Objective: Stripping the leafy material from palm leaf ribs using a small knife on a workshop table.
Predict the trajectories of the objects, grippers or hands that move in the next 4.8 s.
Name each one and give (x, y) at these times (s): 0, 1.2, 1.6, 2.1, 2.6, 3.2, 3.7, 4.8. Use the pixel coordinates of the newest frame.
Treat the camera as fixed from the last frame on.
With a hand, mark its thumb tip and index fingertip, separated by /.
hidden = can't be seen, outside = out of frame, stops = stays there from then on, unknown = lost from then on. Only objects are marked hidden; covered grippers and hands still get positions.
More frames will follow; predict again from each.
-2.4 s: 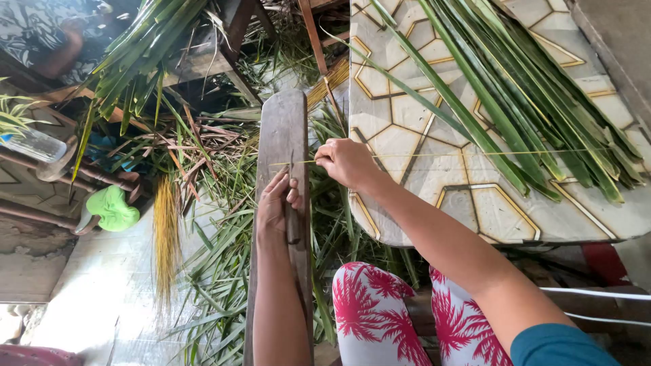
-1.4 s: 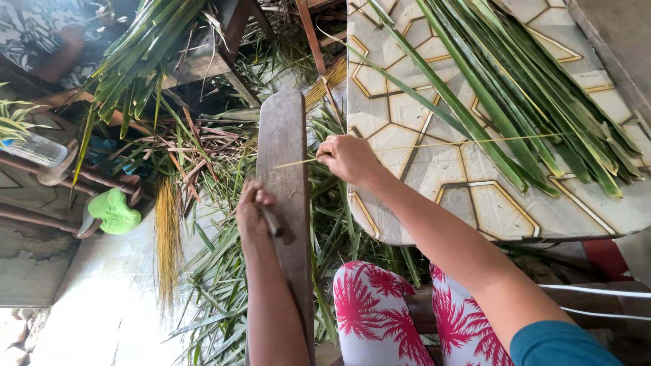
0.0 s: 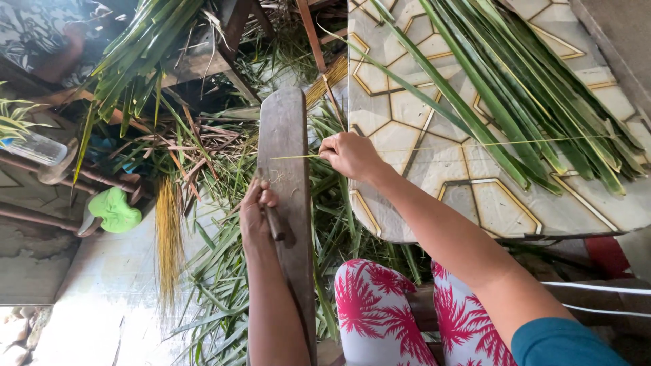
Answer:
small knife with wooden handle: (272, 213) (271, 206) (282, 204) (273, 204) (281, 209) (272, 214) (287, 225) hidden
thin yellow palm rib: (442, 147) (418, 147) (428, 138) (465, 153) (426, 161) (419, 155) (427, 118) hidden
left hand: (258, 183)/(257, 172) (262, 174)/(265, 175) (281, 186)/(271, 167) (275, 185)/(265, 167) (251, 173)/(282, 163) (268, 185)/(267, 173) (308, 209)/(300, 201) unknown
right hand: (321, 156)/(320, 158) (321, 163)/(319, 166) (317, 169)/(317, 171) (337, 145)/(336, 150) (327, 149)/(326, 150) (329, 158)/(321, 156) (314, 190)/(317, 196) (445, 364)/(432, 359)

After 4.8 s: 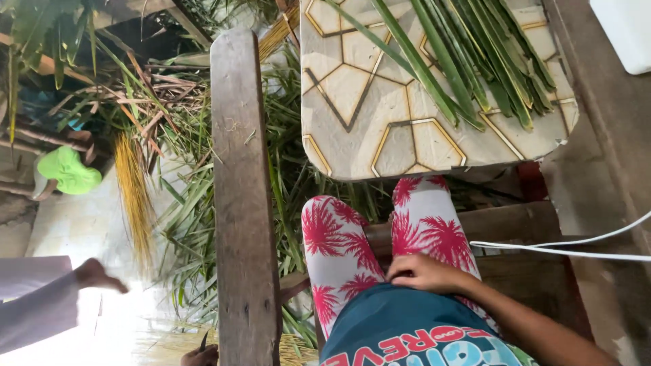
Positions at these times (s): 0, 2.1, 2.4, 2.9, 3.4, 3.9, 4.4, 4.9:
small knife with wooden handle: hidden (149, 261) (295, 169) (291, 176) stops
right hand: (393, 282)/(382, 278) (519, 67)/(522, 49) (500, 80)/(504, 74) (481, 62)/(486, 57) (481, 55)/(484, 74) (503, 40)/(501, 41) (507, 45)/(510, 45) (510, 60)/(505, 55)

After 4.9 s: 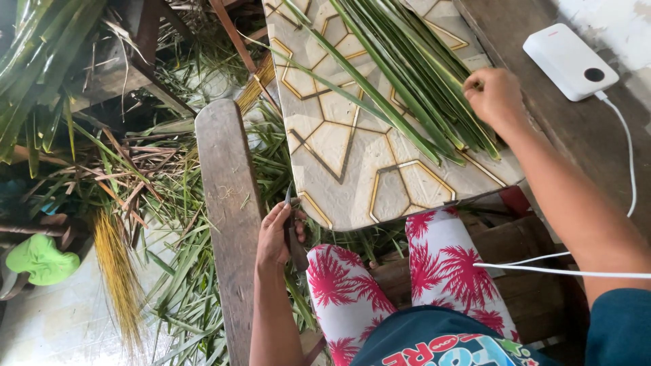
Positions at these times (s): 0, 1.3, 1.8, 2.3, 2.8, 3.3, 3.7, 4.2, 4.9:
small knife with wooden handle: (292, 231) (292, 234) (293, 232) (375, 231) (394, 221) (392, 222) (394, 224) (406, 224) (423, 231)
long green palm leaflet with rib: (419, 36) (394, 38) (409, 37) (367, 47) (256, 82) (262, 77) (219, 86) (272, 79) (324, 140)
left hand: (289, 205)/(298, 202) (288, 205)/(296, 203) (289, 205)/(297, 199) (376, 204)/(384, 191) (396, 194)/(401, 175) (393, 194)/(400, 177) (394, 194)/(398, 179) (407, 192)/(410, 176) (428, 200)/(432, 201)
right hand: (469, 96)/(463, 93) (471, 100)/(469, 95) (474, 136)/(465, 129) (431, 148)/(430, 146) (417, 165)/(414, 161) (414, 161)/(414, 159) (412, 164)/(421, 167) (426, 168)/(431, 174) (464, 209)/(467, 208)

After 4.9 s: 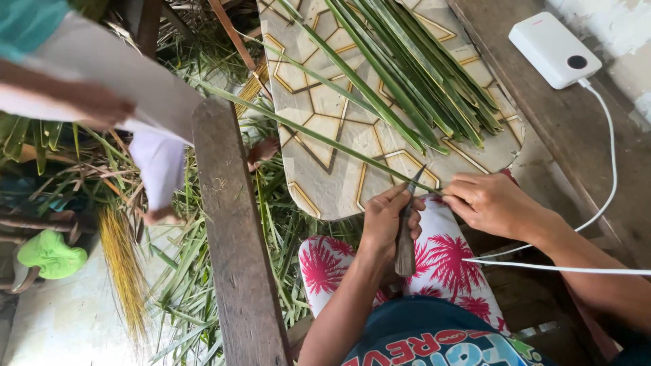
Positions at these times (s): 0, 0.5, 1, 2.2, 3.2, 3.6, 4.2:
small knife with wooden handle: (406, 222) (378, 201) (354, 190) (287, 195) (191, 219) (137, 256) (357, 224)
long green palm leaflet with rib: (310, 133) (339, 138) (325, 140) (348, 166) (363, 180) (386, 161) (273, 152)
left hand: (410, 191)/(415, 191) (377, 173)/(378, 159) (347, 161)/(348, 152) (275, 168)/(269, 159) (175, 197)/(173, 192) (116, 241)/(118, 234) (370, 193)/(375, 209)
right hand: (446, 199)/(448, 199) (497, 217)/(490, 210) (522, 218)/(510, 207) (564, 200)/(555, 191) (570, 168)/(566, 173) (573, 150)/(566, 144) (397, 171)/(389, 171)

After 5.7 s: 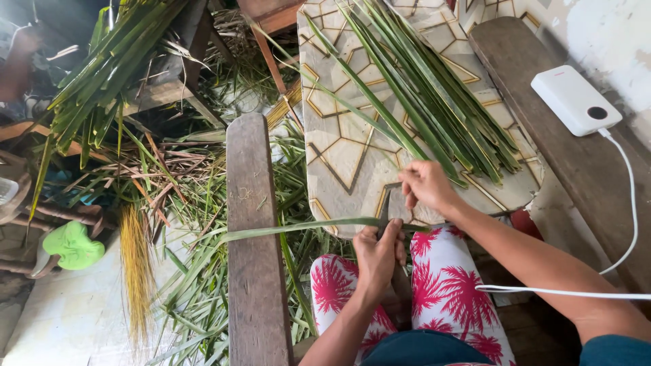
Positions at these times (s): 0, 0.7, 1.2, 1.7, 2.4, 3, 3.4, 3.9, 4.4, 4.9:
small knife with wooden handle: (387, 244) (257, 230) (332, 208) (348, 224) (322, 217) (327, 223) (321, 222) (302, 221) (276, 223) (246, 234)
long green palm leaflet with rib: (320, 97) (322, 119) (299, 145) (330, 173) (402, 189) (397, 197) (395, 204) (411, 210) (428, 214) (447, 195)
left hand: (399, 219)/(403, 240) (243, 204)/(248, 196) (330, 179)/(332, 161) (347, 197)/(355, 177) (317, 189)/(318, 175) (328, 194)/(330, 183) (321, 193)/(321, 185) (300, 192)/(298, 185) (274, 196)/(274, 187) (233, 200)/(234, 189)
right hand: (401, 174)/(401, 183) (439, 198)/(428, 197) (469, 211)/(457, 208) (446, 214)/(438, 206) (449, 208)/(443, 192) (458, 215)/(452, 203) (456, 225)/(450, 212) (483, 233)/(476, 223) (518, 238)/(507, 225) (525, 224)/(520, 218)

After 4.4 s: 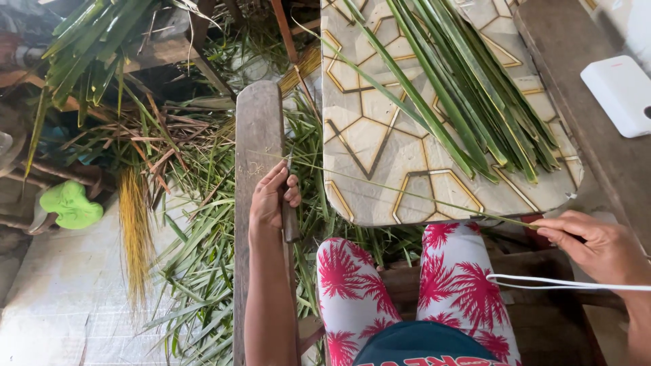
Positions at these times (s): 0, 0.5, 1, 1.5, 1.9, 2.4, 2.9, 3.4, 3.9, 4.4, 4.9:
small knife with wooden handle: (288, 200) (257, 210) (373, 199) (391, 195) (394, 195) (404, 197) (407, 195) (437, 207) (432, 209) (436, 213) (430, 211)
long green palm leaflet with rib: (453, 205) (471, 186) (457, 180) (459, 183) (458, 185) (472, 199) (475, 202) (493, 195) (482, 193) stops
left hand: (288, 172)/(288, 162) (245, 173)/(246, 161) (377, 168)/(381, 149) (394, 166)/(395, 155) (395, 164)/(397, 153) (406, 164)/(406, 156) (407, 157)/(408, 157) (443, 171)/(446, 175) (437, 177)/(439, 175) stops
right hand: (545, 238)/(535, 224) (554, 224)/(549, 217) (536, 223)/(526, 214) (528, 226)/(518, 217) (524, 232)/(515, 220) (528, 240)/(513, 230) (529, 244)/(516, 233) (519, 224)/(511, 201) (459, 186)/(453, 177) (455, 182)/(452, 181) (451, 180)/(446, 183)

